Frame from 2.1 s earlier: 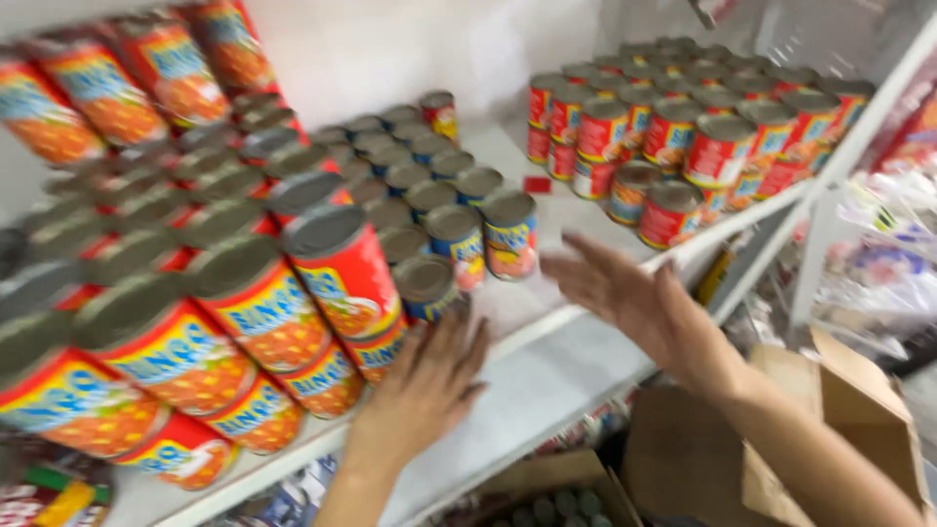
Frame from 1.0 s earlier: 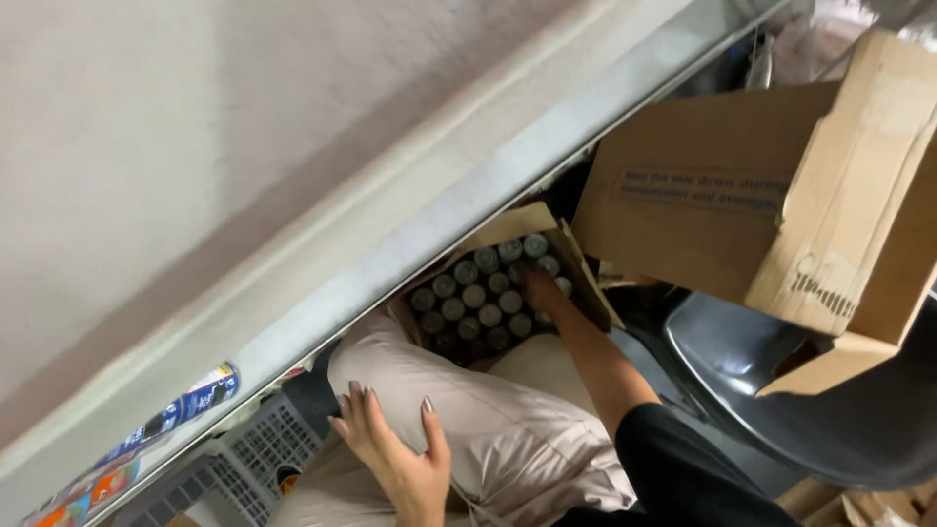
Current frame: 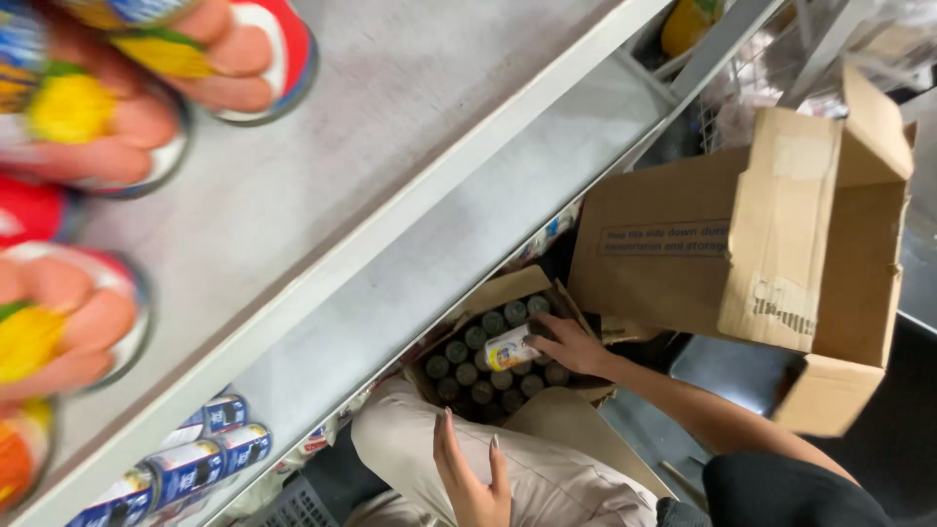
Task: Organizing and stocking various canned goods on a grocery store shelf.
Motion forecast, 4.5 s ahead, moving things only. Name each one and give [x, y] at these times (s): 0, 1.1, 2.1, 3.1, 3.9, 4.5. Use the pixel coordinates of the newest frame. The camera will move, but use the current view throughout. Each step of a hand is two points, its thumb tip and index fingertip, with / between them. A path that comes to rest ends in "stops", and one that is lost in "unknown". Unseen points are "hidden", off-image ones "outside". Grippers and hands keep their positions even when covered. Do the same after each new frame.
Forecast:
white Century Tuna can: [509, 348] [493, 241] [454, 34] [421, 58] stops
left hand: [492, 443]/[443, 415] outside/[298, 371] [376, 245]/[370, 183] [396, 228]/[407, 185] [412, 209]/[421, 164] [408, 216]/[416, 176]

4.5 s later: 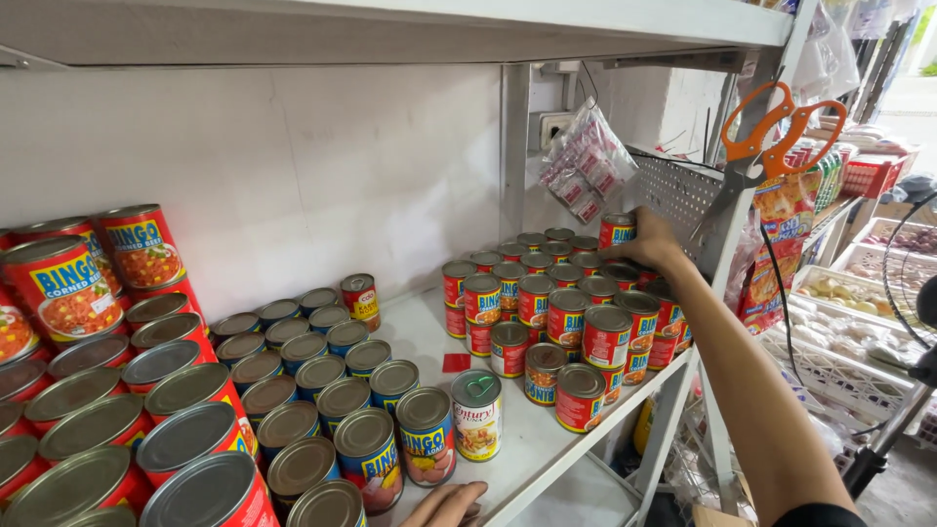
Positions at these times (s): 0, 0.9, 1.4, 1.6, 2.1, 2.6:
small red Bingo can: [482, 299] [479, 300] [499, 248] [557, 229] [560, 234] [564, 234]
right hand: [601, 255]/[630, 219] [487, 323]/[469, 274] [500, 264]/[511, 222] [552, 237]/[557, 200] [559, 236]/[574, 219] [560, 236]/[579, 215]

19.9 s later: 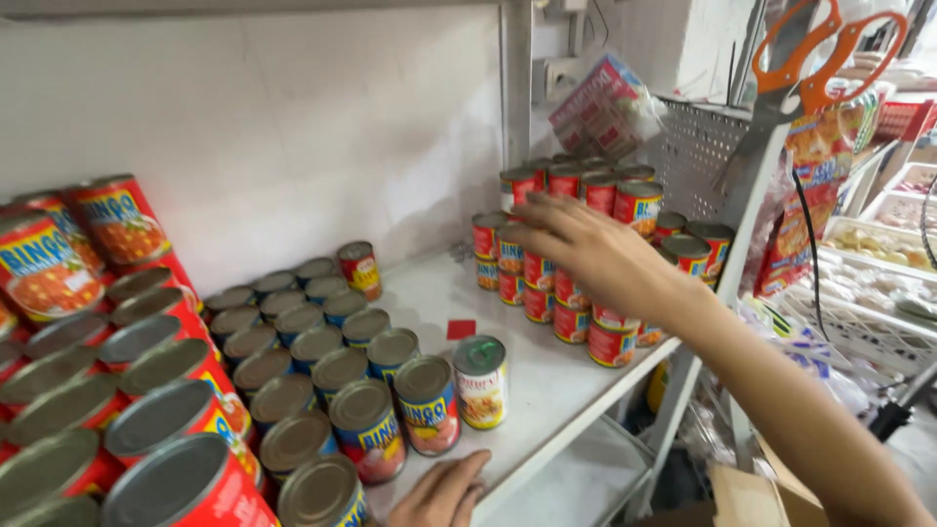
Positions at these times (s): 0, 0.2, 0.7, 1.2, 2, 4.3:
left hand: [473, 489]/[480, 452] [490, 488]/[493, 449] outside outside outside outside
right hand: [558, 271]/[512, 236] [608, 410]/[558, 377] outside outside [536, 482]/[503, 468] unknown

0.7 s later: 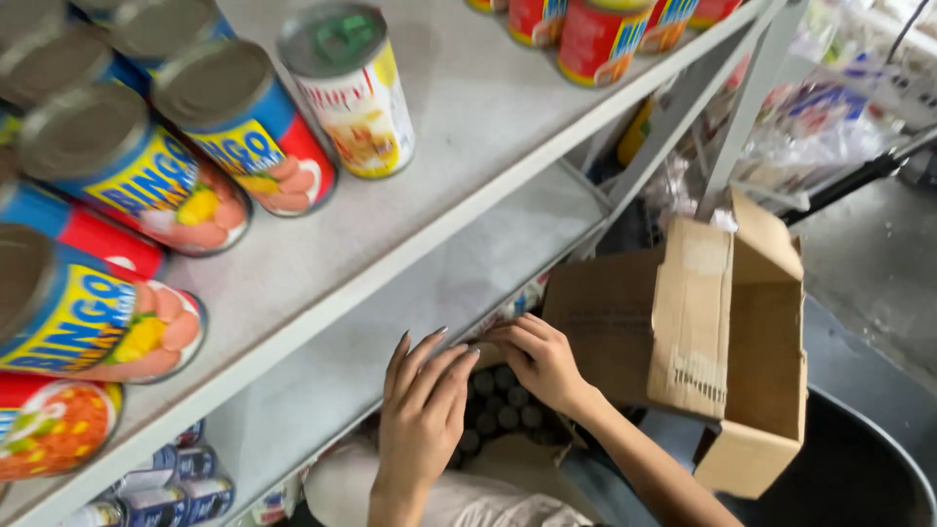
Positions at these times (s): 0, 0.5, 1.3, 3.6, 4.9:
left hand: [462, 374]/[470, 352] [416, 444]/[418, 425] [358, 507]/[365, 485] [447, 501]/[447, 478] [462, 445]/[459, 427]
right hand: [505, 344]/[494, 332] [510, 424]/[505, 407] [438, 226]/[407, 209] unknown

